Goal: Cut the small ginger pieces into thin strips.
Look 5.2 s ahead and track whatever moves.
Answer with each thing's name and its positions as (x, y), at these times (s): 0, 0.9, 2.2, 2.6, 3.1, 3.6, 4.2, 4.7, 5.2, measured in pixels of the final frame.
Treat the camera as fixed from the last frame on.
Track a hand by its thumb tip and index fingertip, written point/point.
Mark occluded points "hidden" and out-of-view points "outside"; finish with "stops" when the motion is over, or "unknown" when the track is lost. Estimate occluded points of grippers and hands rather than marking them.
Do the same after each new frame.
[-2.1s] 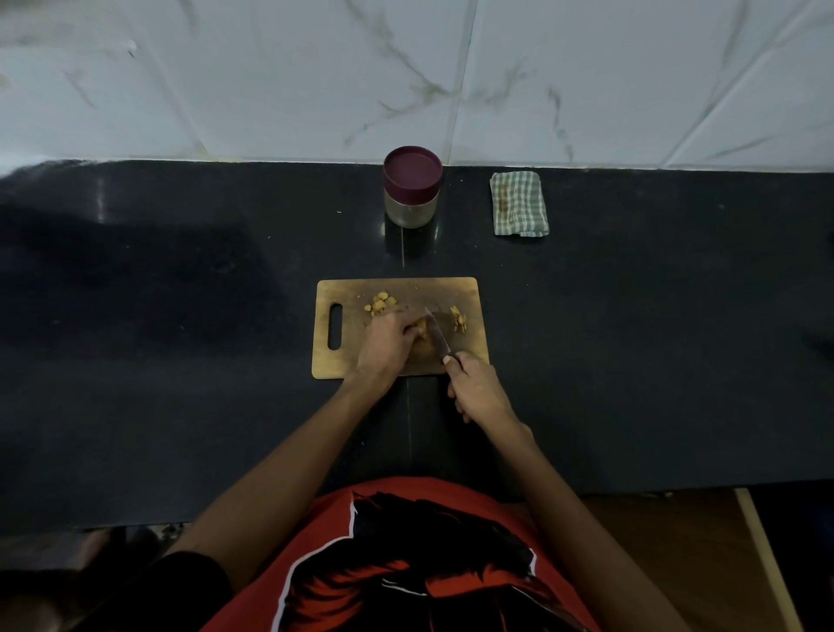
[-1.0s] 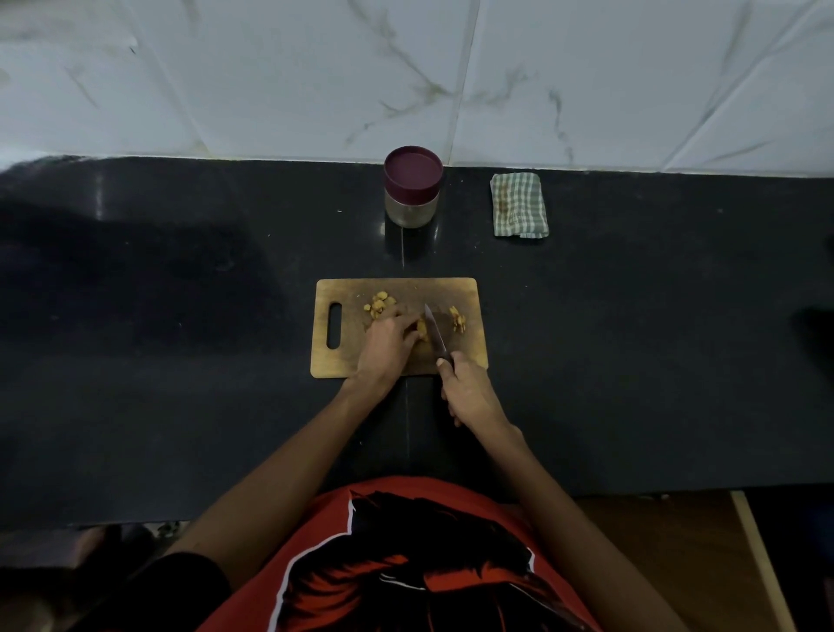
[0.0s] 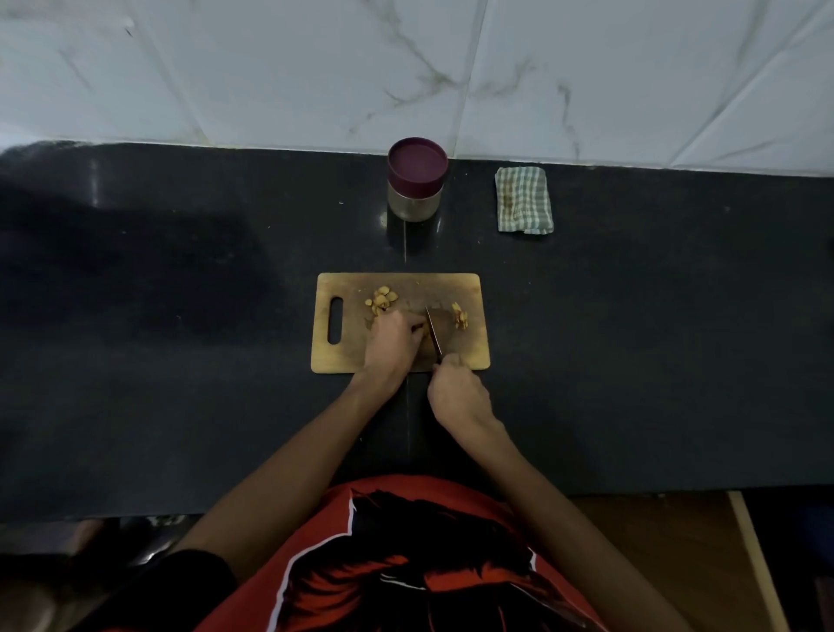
right hand: (438, 368)/(443, 370) (437, 356)/(442, 364) (432, 352)/(438, 358) (435, 355)/(440, 357) (437, 366)/(443, 373) (443, 357)/(449, 364) (455, 361)/(449, 379) (436, 357)/(440, 370) (432, 356)/(437, 359)

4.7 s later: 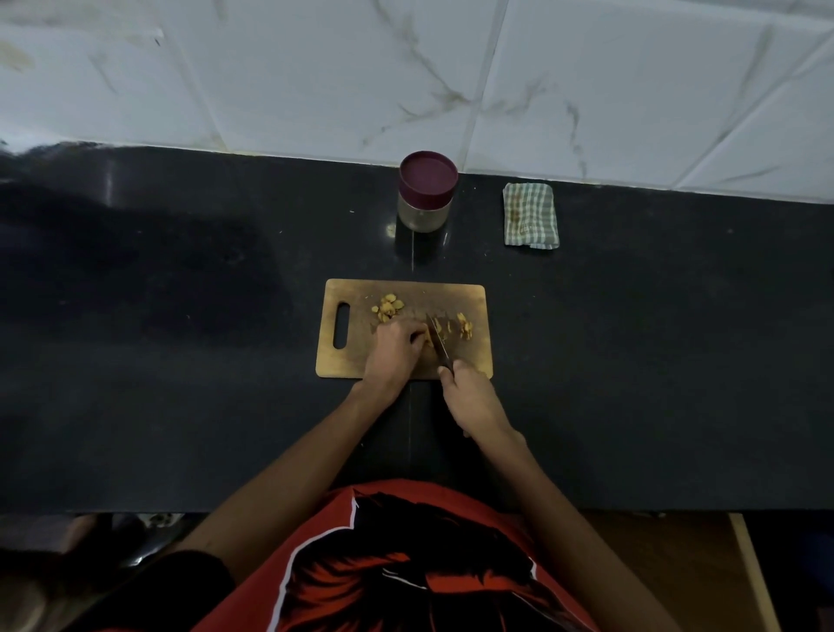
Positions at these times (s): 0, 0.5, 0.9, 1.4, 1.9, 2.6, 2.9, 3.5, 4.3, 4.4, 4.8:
right hand: (440, 365)/(443, 378) (436, 365)/(441, 368) (444, 382)/(450, 388) (448, 370)/(453, 375) (434, 368)/(439, 375) (434, 367)/(440, 373) (439, 385)/(445, 392) (436, 367)/(442, 374) (440, 377)/(443, 378) (439, 369)/(442, 368) (446, 360)/(451, 367)

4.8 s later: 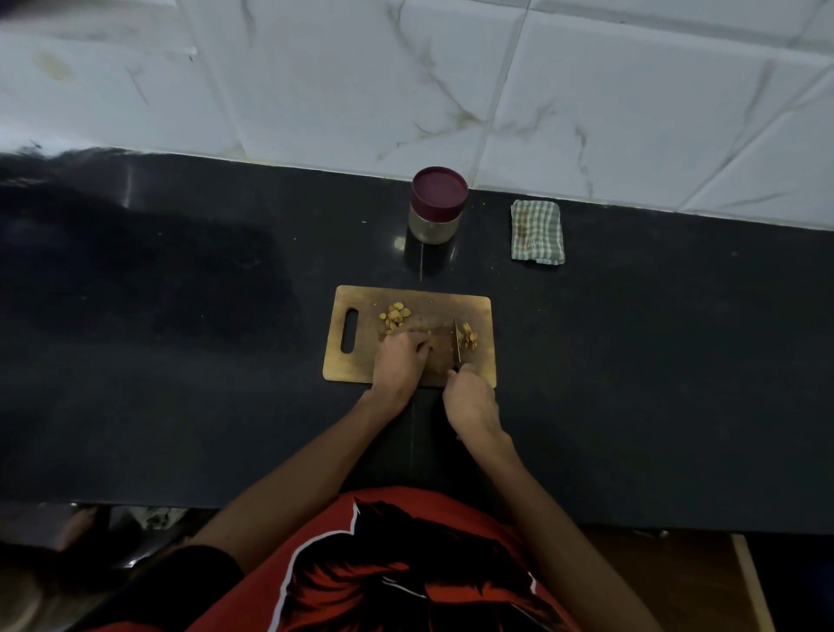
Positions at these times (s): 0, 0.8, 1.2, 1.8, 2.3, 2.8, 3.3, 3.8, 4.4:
small black-handled knife: (457, 354) (466, 341) (473, 342) (461, 361) (451, 358) stops
oval ginger slice: hidden hidden hidden (405, 347) (405, 347) (397, 350) (428, 341) stops
left hand: (425, 342)/(430, 340) (437, 342)/(443, 326) (437, 340)/(447, 326) (396, 337)/(405, 321) (383, 342)/(387, 335) (398, 359)/(394, 353) (427, 340)/(431, 340) (393, 336)/(390, 320) (393, 323)/(397, 320)
right hand: (450, 368)/(455, 376) (458, 358)/(461, 366) (464, 354)/(464, 367) (456, 376)/(460, 387) (445, 372)/(450, 383) stops

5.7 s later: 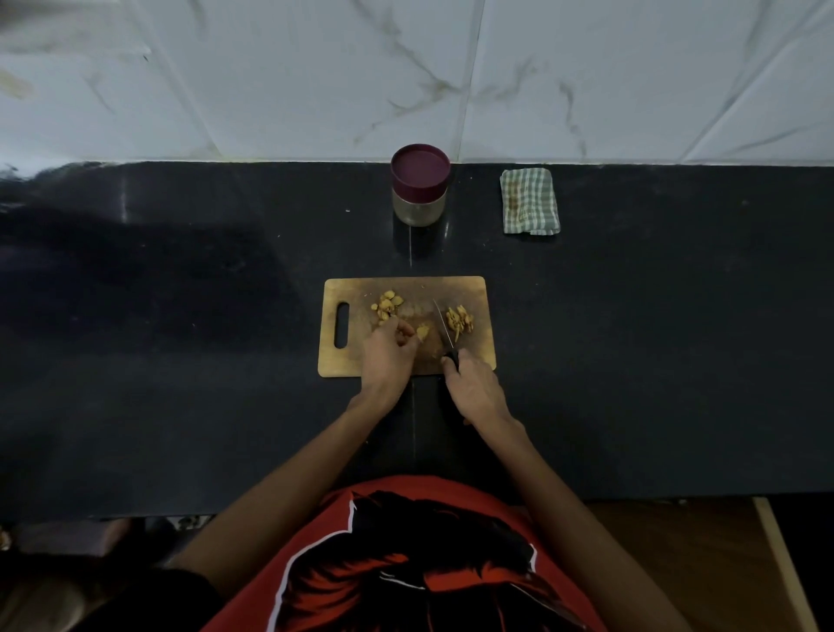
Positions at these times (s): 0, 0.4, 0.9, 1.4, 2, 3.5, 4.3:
small black-handled knife: (450, 341) (446, 351) (438, 349) (437, 351) (437, 348) (433, 349) (451, 344)

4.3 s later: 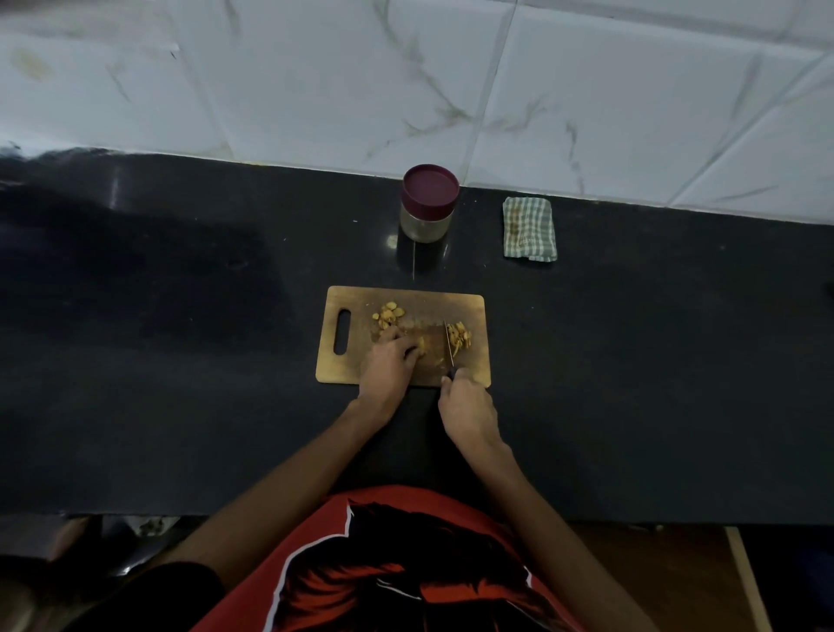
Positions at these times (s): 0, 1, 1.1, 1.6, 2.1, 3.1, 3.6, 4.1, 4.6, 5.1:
small black-handled knife: (450, 358) (431, 359) (430, 358) (430, 362) (451, 360) (433, 362) (430, 360) (435, 367) (437, 360) (429, 360)
right hand: (443, 376)/(449, 381) (428, 375)/(434, 382) (428, 374)/(435, 381) (429, 383)/(435, 388) (446, 377)/(449, 385) (427, 379)/(433, 388) (428, 380)/(434, 385) (433, 385)/(439, 391) (431, 376)/(438, 383) (427, 378)/(433, 384)

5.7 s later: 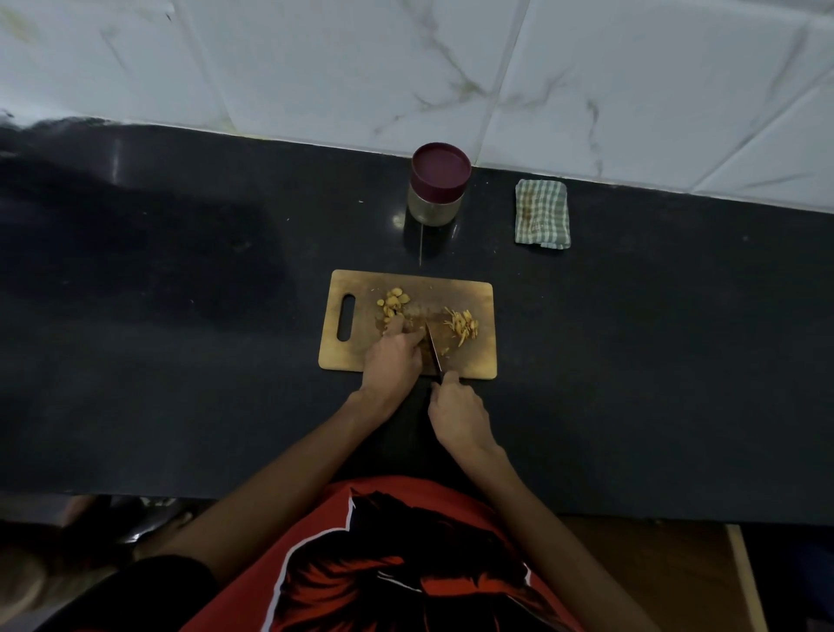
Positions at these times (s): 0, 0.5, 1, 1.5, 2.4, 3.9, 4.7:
small black-handled knife: (438, 361) (438, 352) (433, 351) (442, 358) (433, 355) (452, 347) (458, 357)
right hand: (437, 380)/(443, 386) (432, 371)/(438, 380) (430, 374)/(435, 380) (437, 377)/(444, 385) (429, 375)/(433, 386) (448, 369)/(453, 372) (450, 375)/(455, 387)

